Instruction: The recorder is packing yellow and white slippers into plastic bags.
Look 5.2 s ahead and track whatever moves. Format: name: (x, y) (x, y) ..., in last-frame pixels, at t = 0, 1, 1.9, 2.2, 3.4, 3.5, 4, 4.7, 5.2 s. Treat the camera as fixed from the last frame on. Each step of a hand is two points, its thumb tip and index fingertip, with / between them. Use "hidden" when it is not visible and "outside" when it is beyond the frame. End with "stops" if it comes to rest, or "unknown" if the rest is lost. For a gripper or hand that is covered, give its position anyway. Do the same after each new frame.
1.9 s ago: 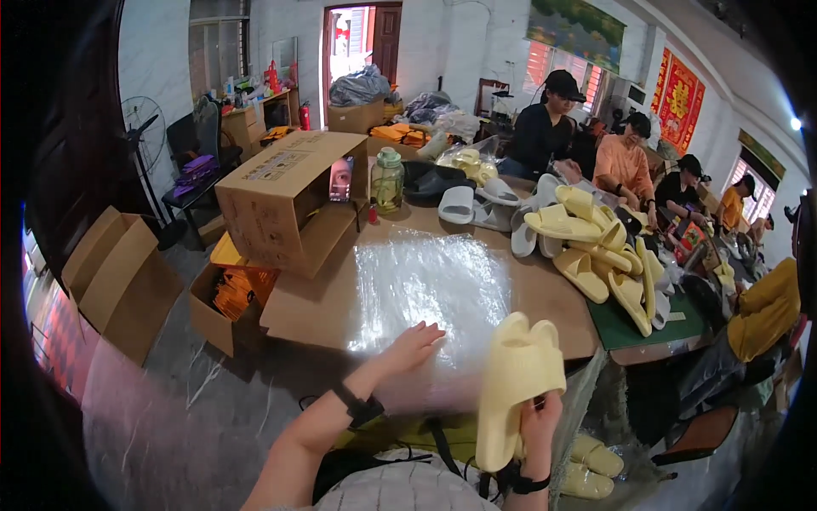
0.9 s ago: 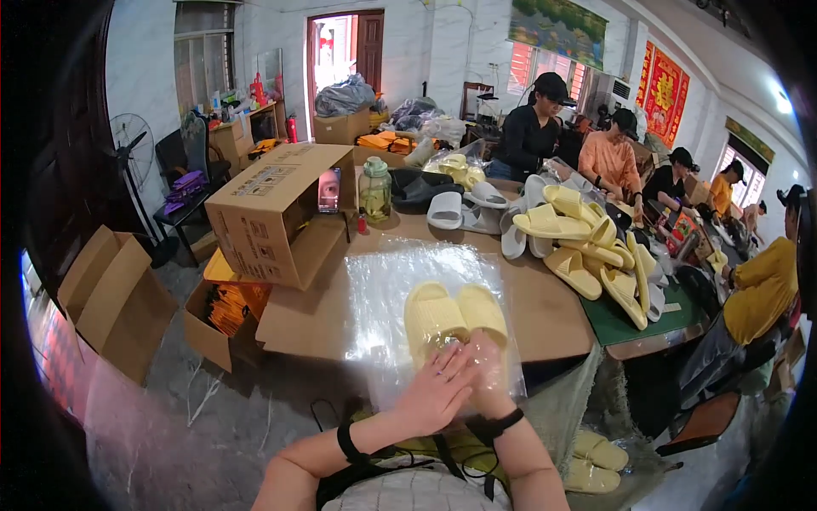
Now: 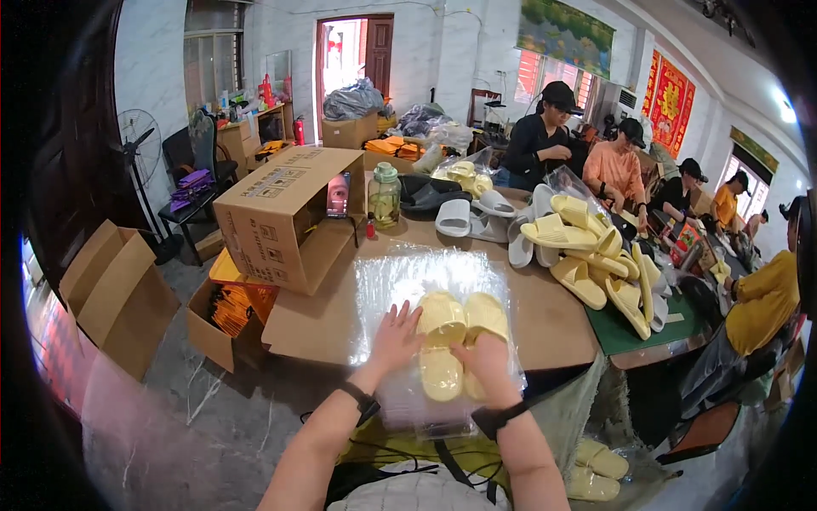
pair of yellow slippers: (462, 342) (625, 456) hidden hidden (602, 466) stops
clear plastic bag: (453, 351) (624, 462) hidden hidden (604, 466) stops
pair of yellow slippers: (634, 298) (634, 298) (634, 298) (650, 291) (514, 331) (513, 332) (516, 327) (510, 335) (466, 341)
left hand: (423, 335)/(417, 308) (422, 341)/(411, 305) (421, 345)/(408, 308) (410, 354)/(395, 319) (427, 348)/(411, 313) stops
right hand: (455, 344)/(473, 343) (631, 446)/(634, 453) (617, 346)/(627, 339) (611, 311)/(622, 309) (470, 337)/(478, 337) (473, 347)/(482, 345) (509, 337)/(532, 322) (518, 334)/(526, 334) (488, 342)/(496, 339)

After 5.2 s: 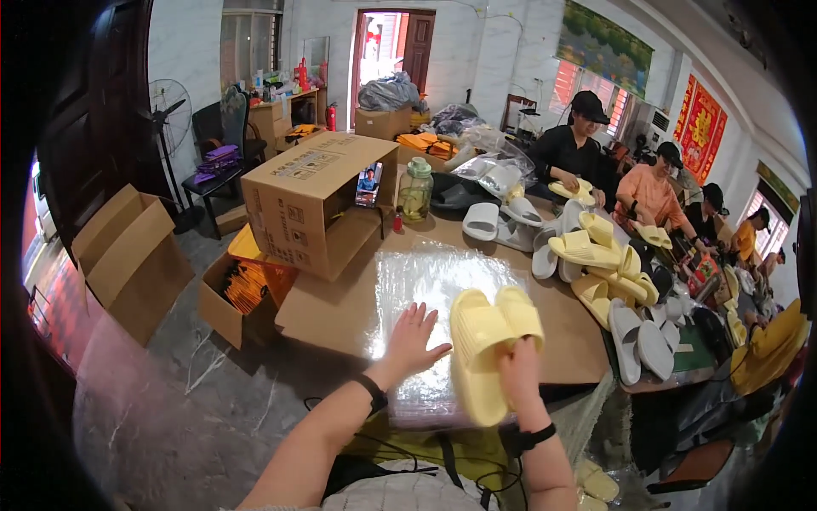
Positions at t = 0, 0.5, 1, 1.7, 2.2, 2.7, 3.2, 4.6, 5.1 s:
pair of yellow slippers: (493, 347) (485, 356) (485, 357) (486, 358) (486, 356) (495, 359) (557, 402) (500, 414) (507, 404)
clear plastic bag: (447, 332) (447, 332) (447, 332) (447, 332) (447, 332) (447, 332) (454, 335) (453, 329) (465, 325)
left hand: (447, 347)/(435, 311) (443, 345)/(433, 311) (443, 346)/(434, 310) (444, 346)/(434, 311) (444, 346)/(434, 311) (447, 346)/(433, 311) (445, 352)/(434, 315) (465, 354)/(475, 338) (483, 380)/(495, 362)
right hand: (507, 350)/(515, 348) (486, 352)/(498, 351) (486, 353)/(498, 352) (486, 353)/(498, 353) (485, 355)/(497, 354) (497, 361)/(506, 362) (565, 404)/(569, 396) (502, 426)/(513, 413) (491, 405)/(498, 398)

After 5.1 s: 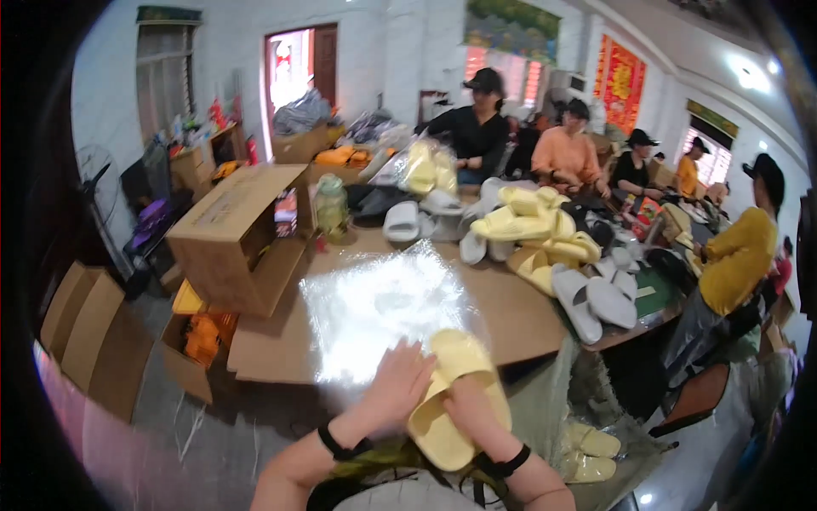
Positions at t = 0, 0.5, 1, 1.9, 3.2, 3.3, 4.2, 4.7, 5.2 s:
pair of yellow slippers: (457, 396) (403, 332) (402, 337) (414, 334) (412, 336) (410, 324) (414, 334) stops
clear plastic bag: (393, 330) (393, 333) (386, 334) (396, 328) (398, 334) (399, 329) (399, 347) stops
left hand: (426, 378)/(435, 358) (435, 407)/(443, 380) (541, 497)/(597, 453) (515, 414)/(550, 357) (495, 422)/(532, 392) (470, 383)/(486, 343) (374, 338)/(363, 313) (376, 337)/(364, 315) unknown
right hand: (447, 400)/(452, 391) (410, 333)/(409, 329) (404, 336)/(412, 332) (402, 329)/(411, 323) (411, 325)/(418, 322) (414, 326)/(419, 322) (411, 332)/(421, 326) (411, 330)/(423, 327) (403, 348)/(419, 325)

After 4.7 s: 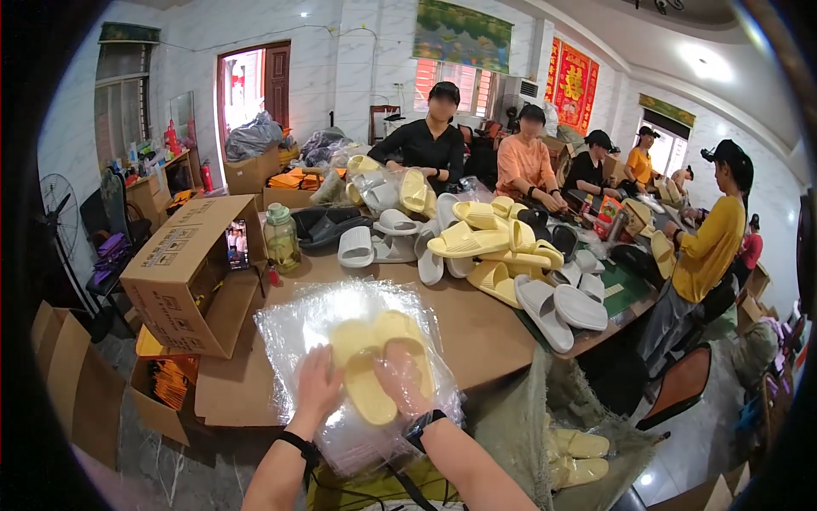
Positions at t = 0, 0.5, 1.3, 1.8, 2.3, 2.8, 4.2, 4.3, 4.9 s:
clear plastic bag: (366, 381) (372, 381) (385, 381) (376, 380) stops
right hand: (376, 361)/(388, 356) (370, 380)/(384, 355) outside (389, 374)/(413, 368) (383, 378)/(400, 361) (436, 377)/(434, 351) (399, 380)/(412, 367) (395, 375)/(410, 364) (369, 362)/(394, 354)

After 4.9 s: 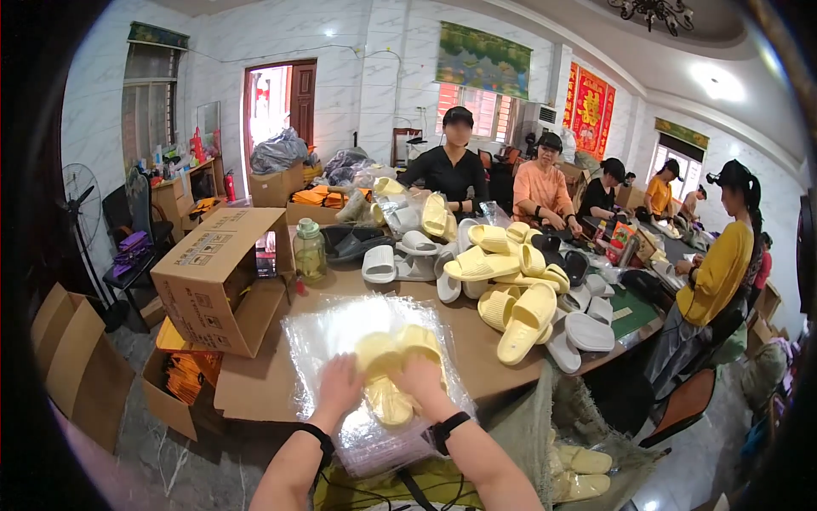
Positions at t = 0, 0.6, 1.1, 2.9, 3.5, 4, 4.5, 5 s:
pair of yellow slippers: (400, 372) (401, 368) (402, 370) (573, 452) (574, 441) stops
clear plastic bag: (393, 383) (396, 381) (397, 382) (573, 455) (575, 442) stops
pair of yellow slippers: (517, 318) (517, 318) (517, 318) (517, 318) (512, 312) (489, 291) (400, 367) (392, 374)
left hand: (363, 374)/(351, 355) (364, 374)/(351, 352) (360, 373)/(343, 347) (368, 369)/(358, 349) (359, 376)/(345, 356) (330, 388)/(321, 371) (372, 371)/(366, 361) (367, 372)/(359, 357)
right hand: (387, 370)/(410, 364) (394, 362)/(404, 363) (398, 364)/(406, 365) (565, 413)/(566, 414) (507, 335)/(516, 336) (482, 326)/(491, 310) (412, 368)/(428, 356) unknown

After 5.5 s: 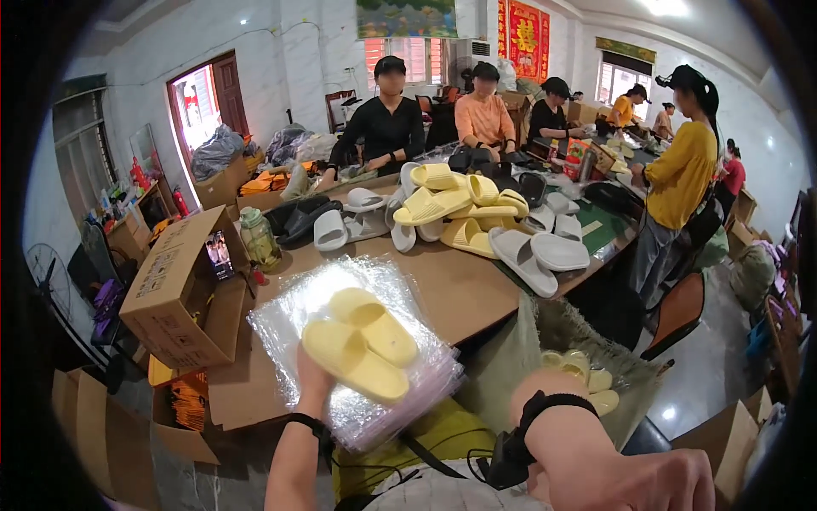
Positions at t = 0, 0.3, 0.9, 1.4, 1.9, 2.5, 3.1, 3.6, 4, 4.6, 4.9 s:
pair of yellow slippers: (360, 345) (357, 343) (353, 345) (354, 344) (365, 344) (386, 348) (446, 338) (489, 345) (475, 350) (413, 387) (426, 393)
clear plastic bag: (351, 349) (351, 349) (351, 349) (351, 349) (351, 349) (351, 349) (341, 347) (345, 350) (333, 347) (313, 346) (307, 347)
left hand: (341, 345)/(332, 334) (338, 345)/(326, 333) (334, 347)/(325, 337) (341, 348)/(325, 333) (337, 347)/(327, 333) (331, 358)/(324, 339) (336, 357)/(329, 338) (383, 403)/(368, 371) (374, 386)/(368, 363) (355, 355)/(359, 344) (357, 356)/(360, 341)

